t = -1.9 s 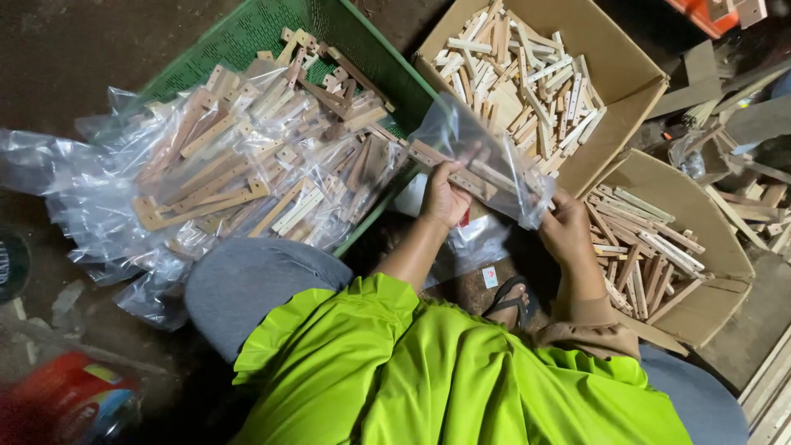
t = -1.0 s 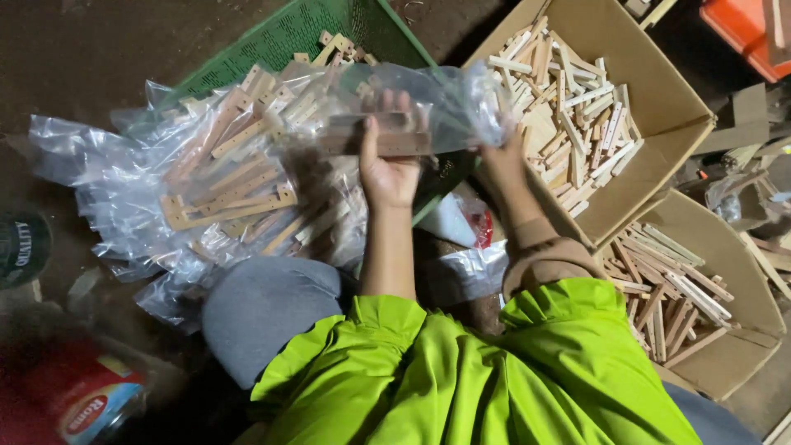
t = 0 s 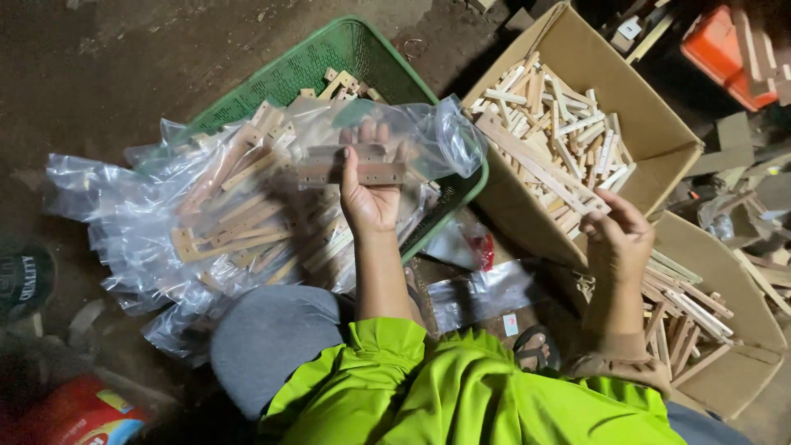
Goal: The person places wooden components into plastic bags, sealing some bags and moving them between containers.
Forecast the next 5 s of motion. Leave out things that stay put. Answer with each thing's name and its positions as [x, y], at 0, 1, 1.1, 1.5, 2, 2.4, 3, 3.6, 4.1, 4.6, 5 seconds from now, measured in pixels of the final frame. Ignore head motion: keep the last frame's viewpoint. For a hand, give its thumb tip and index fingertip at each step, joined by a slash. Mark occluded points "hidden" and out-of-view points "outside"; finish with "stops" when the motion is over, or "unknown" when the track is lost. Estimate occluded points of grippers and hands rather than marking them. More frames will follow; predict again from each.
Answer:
clear plastic bag of brown wooden strips: [389, 148] [467, 173] [459, 171] [459, 171] [467, 175] [459, 174] [459, 172] [471, 177] [517, 189] [528, 244] [537, 271]
pair of long drilled wooden strips: [541, 167] [588, 219] [562, 225] [556, 240] [557, 224] [547, 225] [532, 228] [536, 238] [531, 207] [545, 249] hidden
left hand: [349, 152]/[345, 133] [450, 179]/[448, 150] [447, 180]/[445, 151] [454, 179]/[453, 151] [461, 188]/[458, 162] [451, 187]/[444, 165] [499, 198]/[456, 160] [532, 225]/[504, 179] [558, 260]/[546, 226] [553, 262]/[537, 259] [550, 271]/[541, 266]
right hand: [589, 213]/[598, 191] [640, 271]/[646, 248] [617, 272]/[619, 250] [613, 272]/[617, 249] [611, 271]/[602, 252] [587, 264]/[597, 246] [574, 274]/[576, 256] [572, 288]/[582, 265] [566, 271]/[574, 252] [572, 275]/[584, 262] [539, 274]/[551, 257]

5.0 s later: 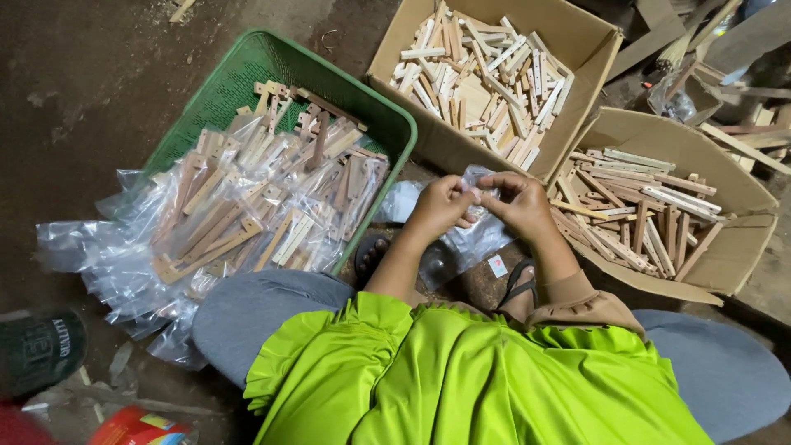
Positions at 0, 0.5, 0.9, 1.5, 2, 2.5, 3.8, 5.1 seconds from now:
clear plastic bag of brown wooden strips: [476, 201] [490, 206] [492, 221] [455, 167] [442, 175] [367, 175] [182, 209] [182, 209]
clear plastic bag: [460, 251] [460, 251] [460, 251] [460, 251] [460, 251] [460, 251] [452, 243] [417, 187]
left hand: [476, 195]/[472, 194] [467, 206]/[470, 198] [515, 279]/[510, 212] [451, 172]/[451, 171] [387, 154]/[394, 151] [323, 162]/[327, 155] [131, 155]/[90, 137] [431, 192]/[423, 191]
right hand: [469, 201]/[475, 182] [519, 190]/[515, 184] [505, 187]/[508, 187] [520, 177]/[514, 152] [493, 190]/[506, 160] [461, 201]/[461, 201] [490, 237]/[499, 232] [432, 222]/[432, 220]

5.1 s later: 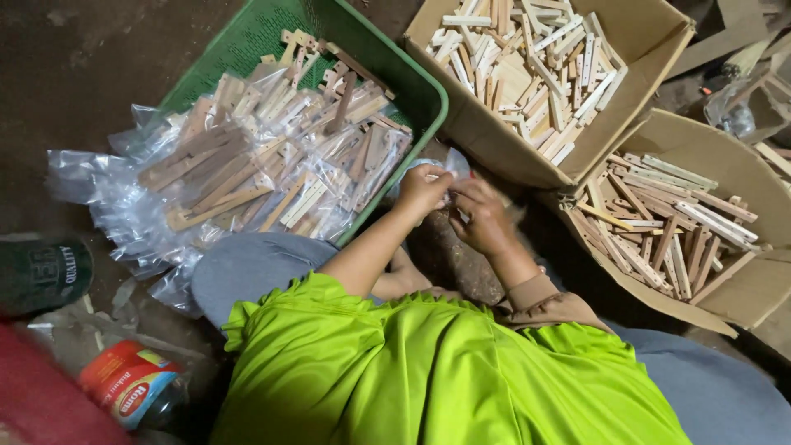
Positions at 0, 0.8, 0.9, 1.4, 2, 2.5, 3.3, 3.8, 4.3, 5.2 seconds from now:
clear plastic bag: [445, 176] [464, 188] [474, 182] [481, 181] [477, 179] [480, 191] [472, 182] [459, 184] [464, 178] [460, 183]
small bunch of brown wooden sticks: hidden hidden hidden hidden hidden hidden hidden [584, 225] [633, 184] [469, 178]
left hand: [454, 177]/[446, 174] [467, 178]/[461, 183] [469, 181]/[465, 184] [459, 169]/[455, 192] [472, 191]/[453, 200] [446, 167]/[442, 175] [439, 175]/[448, 156] [453, 178]/[449, 184] [450, 166]/[444, 189] [450, 168]/[456, 167]
right hand: [450, 210]/[451, 208] [453, 194]/[462, 185] [452, 193]/[461, 190] [479, 183]/[482, 185] [462, 195]/[462, 184] [474, 181]/[481, 183] [603, 186]/[605, 191] [564, 224]/[573, 224] [643, 192]/[644, 195] [462, 190]/[454, 177]

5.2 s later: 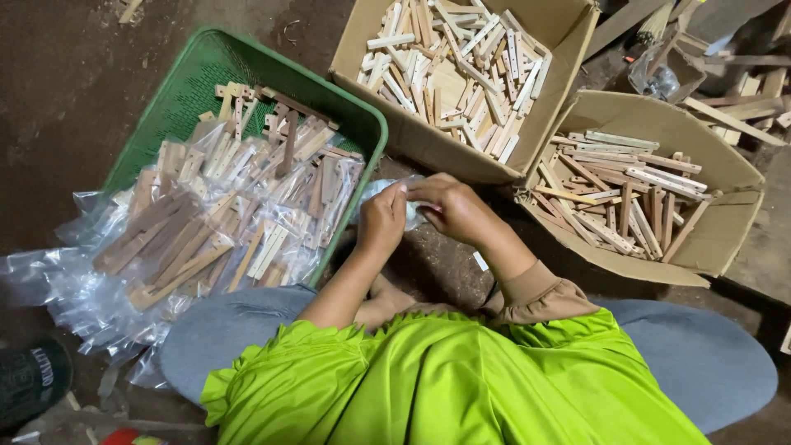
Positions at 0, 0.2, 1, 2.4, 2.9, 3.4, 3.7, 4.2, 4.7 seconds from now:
clear plastic bag: [408, 208] [413, 201] [422, 181] [418, 190] [393, 253] hidden hidden hidden hidden
small bunch of short pale wooden sticks: hidden hidden [492, 97] [427, 185] hidden hidden hidden hidden hidden
pair of long brown wooden strips with block ends: [289, 142] [289, 142] [289, 142] [289, 142] [289, 142] [289, 142] [289, 142] [279, 112] [267, 104]
left hand: [399, 191]/[406, 188] [402, 189]/[407, 191] [423, 169]/[430, 181] [412, 179]/[419, 186] [383, 235]/[383, 251] [374, 245]/[376, 258] [381, 253]/[386, 260] stops
right hand: [415, 211]/[403, 200] [477, 113]/[475, 104] [486, 99]/[490, 93] [427, 206]/[422, 195] [334, 137]/[329, 127] [343, 128]/[345, 132] [272, 120]/[281, 118] [288, 119]/[287, 100] [257, 119]/[259, 113]

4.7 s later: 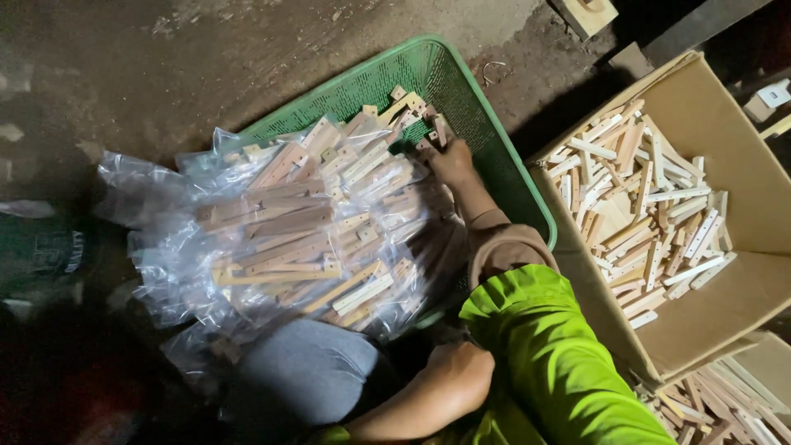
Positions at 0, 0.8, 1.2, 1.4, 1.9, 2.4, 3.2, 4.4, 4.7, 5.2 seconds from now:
clear plastic bag: hidden [507, 323] [512, 323] [509, 329] [493, 323] [506, 330] [516, 337] [582, 337] [561, 335] [498, 297]
pair of long brown wooden strips with block ends: [439, 138] [637, 307] [668, 403] [596, 392] [544, 371] [613, 398] [614, 437] hidden hidden hidden
left hand: [476, 374]/[475, 383] [501, 333]/[489, 343] [518, 330]/[506, 341] [526, 338]/[520, 348] [515, 336]/[520, 335] [529, 345]/[531, 352] [544, 375]/[535, 395] [541, 352]/[524, 334] [533, 378]/[550, 370] [444, 351]/[497, 326]
right hand: [425, 151]/[427, 143] [679, 307]/[701, 307] [720, 418]/[740, 414] [613, 405]/[629, 397] [541, 399]/[549, 394] [681, 422]/[639, 382] outside/[617, 386] [754, 435]/[753, 427] [698, 406]/[669, 373] [566, 344]/[537, 342]

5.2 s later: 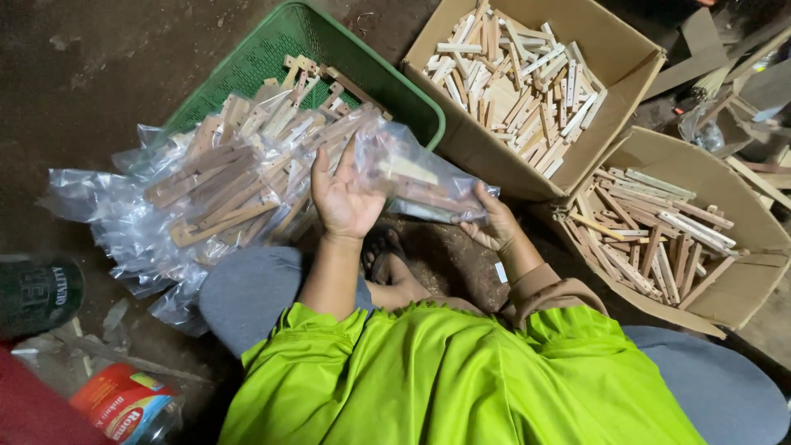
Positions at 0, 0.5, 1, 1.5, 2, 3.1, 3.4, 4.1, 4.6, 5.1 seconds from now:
clear plastic bag: [420, 177] [407, 179] [431, 187] [472, 209] [338, 154] [214, 122] stops
handful of pale wooden strips with block ends: hidden hidden hidden hidden hidden [344, 71] [337, 70] [321, 37] [346, 88] [358, 98]
left hand: [318, 150]/[361, 133] [358, 155]/[374, 158] [397, 169]/[401, 174] [482, 241]/[469, 221] [269, 156]/[284, 173] [354, 150]/[346, 118] [343, 157]/[344, 141] [355, 172]/[353, 152] [358, 182]/[363, 146] [356, 182]/[361, 145]
right hand: [479, 185]/[461, 198] [466, 190]/[454, 189] [495, 180]/[496, 188] [466, 193]/[461, 194] [497, 170]/[493, 163] [360, 98]/[357, 82] [331, 117]/[334, 78] [339, 76]/[333, 49] [351, 109]/[346, 96] [354, 129]/[334, 82]

